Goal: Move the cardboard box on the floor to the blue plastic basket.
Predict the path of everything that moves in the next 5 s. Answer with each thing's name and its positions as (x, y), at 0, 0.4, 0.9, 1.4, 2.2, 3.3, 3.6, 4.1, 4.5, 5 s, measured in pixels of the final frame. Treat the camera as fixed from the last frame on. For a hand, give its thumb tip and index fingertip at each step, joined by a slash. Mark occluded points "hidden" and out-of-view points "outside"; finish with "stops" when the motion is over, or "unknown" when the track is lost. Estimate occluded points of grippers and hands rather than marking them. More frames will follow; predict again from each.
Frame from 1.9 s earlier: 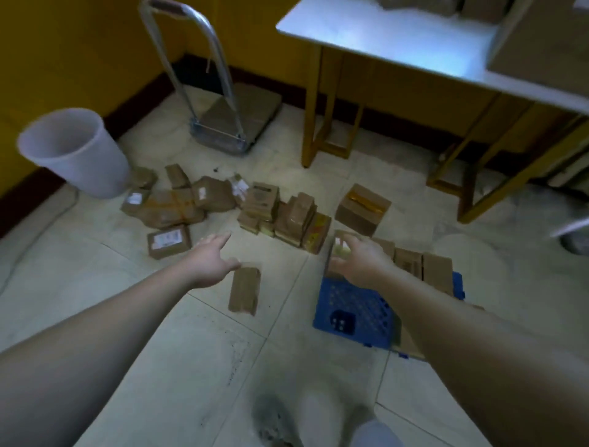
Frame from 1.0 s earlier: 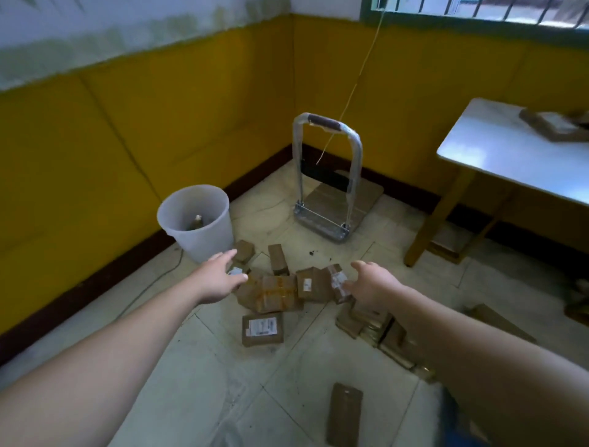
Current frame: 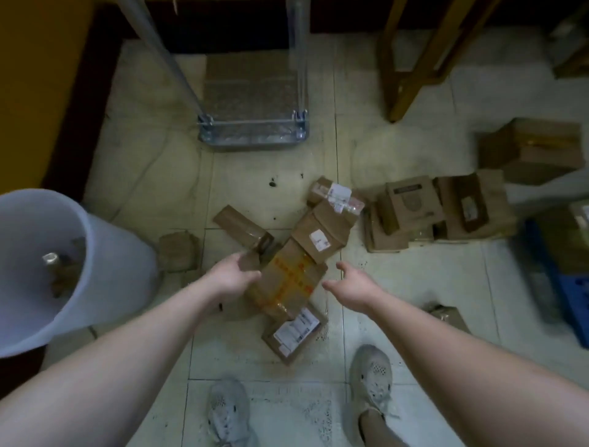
cardboard box with crossed yellow-red tape: (286, 279) (290, 280) (285, 278) outside hidden outside outside outside outside outside
left hand: (261, 271)/(242, 251) (273, 282)/(263, 273) (242, 315)/(232, 290) unknown
right hand: (322, 278)/(338, 260) (287, 298)/(297, 300) (290, 330)/(318, 302) unknown

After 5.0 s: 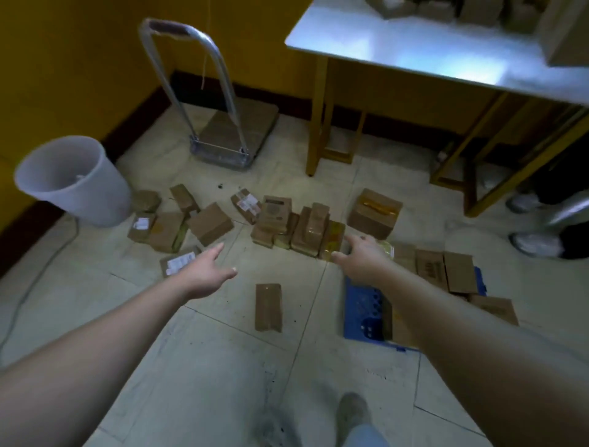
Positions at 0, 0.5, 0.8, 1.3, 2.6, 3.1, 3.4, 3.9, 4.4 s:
plain creased cardboard box: (210, 224) (210, 224) (210, 224) (210, 224) (202, 200) (165, 113) (135, 83) (220, 125) (441, 207)
left hand: (237, 266)/(221, 240) (146, 201)/(130, 180) (122, 171)/(112, 153) (98, 135)/(101, 122) (184, 196)/(183, 188) (133, 115)/(134, 99) (92, 87)/(98, 63) (161, 137)/(179, 75) (379, 217)/(390, 146)
right hand: (331, 250)/(346, 232) (247, 183)/(263, 174) (212, 163)/(229, 158) (167, 152)/(188, 150) (196, 199)/(206, 197) (159, 116)/(178, 104) (124, 91)/(154, 74) (212, 154)/(270, 120) (466, 254)/(571, 233)

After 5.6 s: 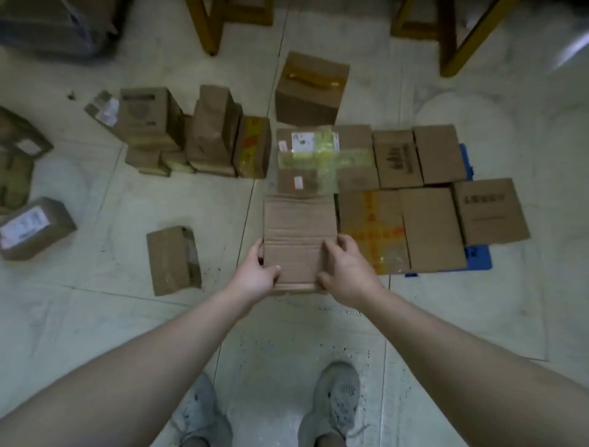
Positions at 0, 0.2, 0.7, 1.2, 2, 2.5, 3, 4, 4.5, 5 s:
plain creased cardboard box: (300, 241) (302, 243) (309, 241) (310, 249) stops
cardboard box with orange and clear tape patches: (13, 180) (13, 180) (13, 180) (13, 180) (13, 180) (13, 180) (13, 180) outside outside hidden
left hand: (278, 265)/(259, 237) (288, 267)/(272, 242) (289, 260)/(270, 237) outside unknown
right hand: (316, 272)/(323, 237) (317, 271)/(324, 238) (325, 262)/(330, 232) (39, 214)/(115, 140) unknown

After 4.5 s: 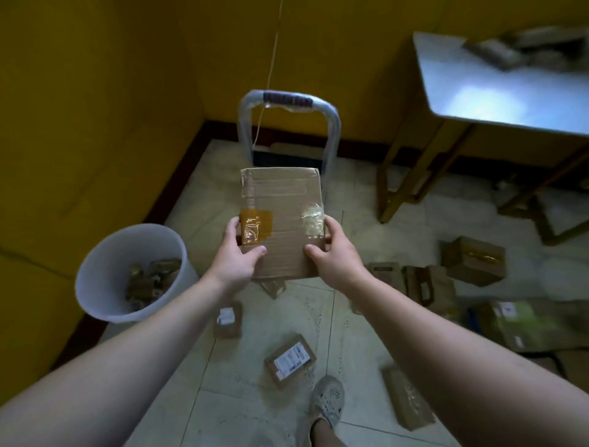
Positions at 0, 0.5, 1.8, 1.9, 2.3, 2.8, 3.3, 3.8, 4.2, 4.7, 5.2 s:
cardboard box with orange and clear tape patches: (282, 222) (523, 236) outside outside outside outside outside outside outside outside outside
left hand: (264, 245)/(240, 214) (497, 281)/(492, 199) outside outside outside outside outside outside outside outside outside
right hand: (305, 243)/(317, 212) outside outside outside outside outside outside outside outside outside outside

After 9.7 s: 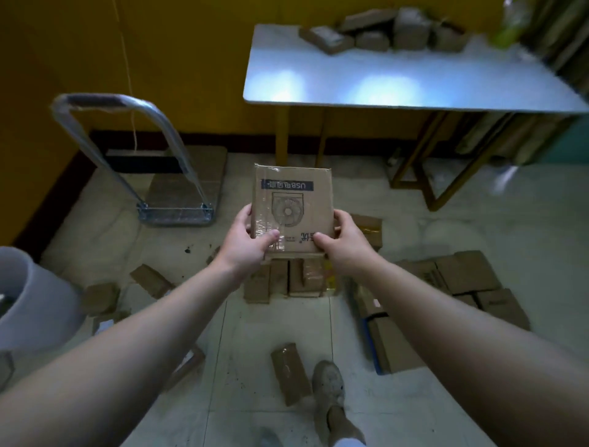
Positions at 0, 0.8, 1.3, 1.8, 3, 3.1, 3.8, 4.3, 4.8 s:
cardboard box with USB fan print: (292, 209) outside outside outside (513, 263) (519, 263) outside hidden hidden
left hand: (277, 231)/(254, 202) outside outside outside (501, 277)/(479, 265) (502, 275)/(478, 264) (487, 309)/(448, 278) (391, 297)/(351, 270) (238, 274)/(217, 252)
right hand: (313, 234)/(328, 207) outside outside outside (519, 277)/(511, 262) (523, 272)/(516, 259) (536, 281)/(519, 253) (459, 253)/(444, 227) (319, 258)/(321, 238)

